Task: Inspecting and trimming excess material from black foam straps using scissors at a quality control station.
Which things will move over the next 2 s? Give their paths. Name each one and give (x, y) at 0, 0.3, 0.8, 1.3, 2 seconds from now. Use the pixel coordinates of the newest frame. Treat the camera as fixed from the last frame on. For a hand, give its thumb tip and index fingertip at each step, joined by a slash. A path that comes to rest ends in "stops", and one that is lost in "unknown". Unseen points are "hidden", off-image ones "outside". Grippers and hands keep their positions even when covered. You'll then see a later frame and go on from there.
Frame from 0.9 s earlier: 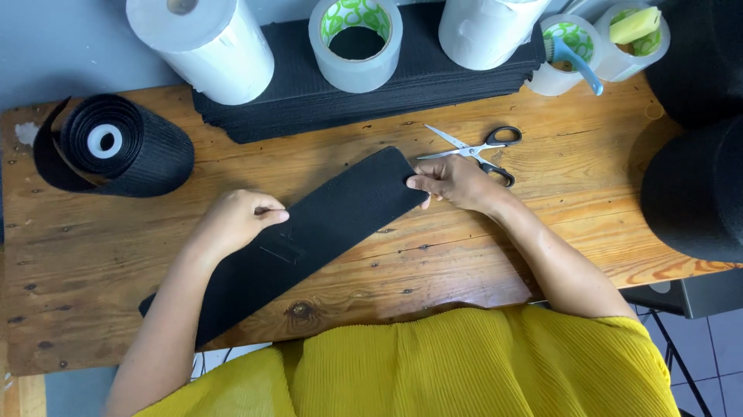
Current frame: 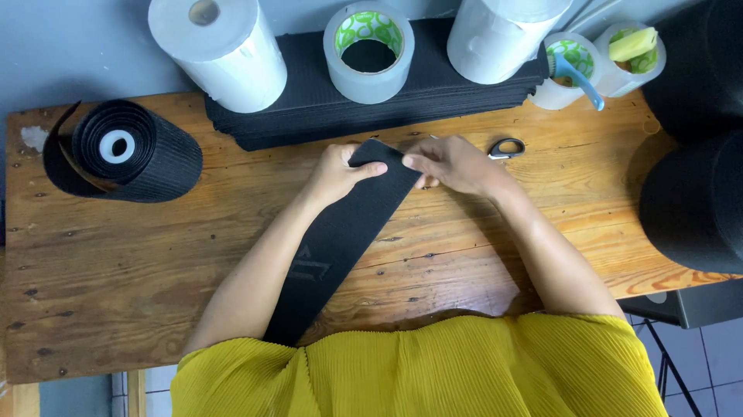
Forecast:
black-handled scissors: (492, 154) (492, 154) (492, 154) (492, 154) (473, 162)
left hand: (389, 165)/(377, 170) (386, 162)/(378, 165) (383, 161)/(376, 162) (378, 163)/(376, 162) (378, 157)/(376, 153)
right hand: (410, 163)/(405, 164) (413, 181)/(410, 184) (408, 174)/(413, 186) (409, 174)/(411, 185) (494, 183)/(506, 154)

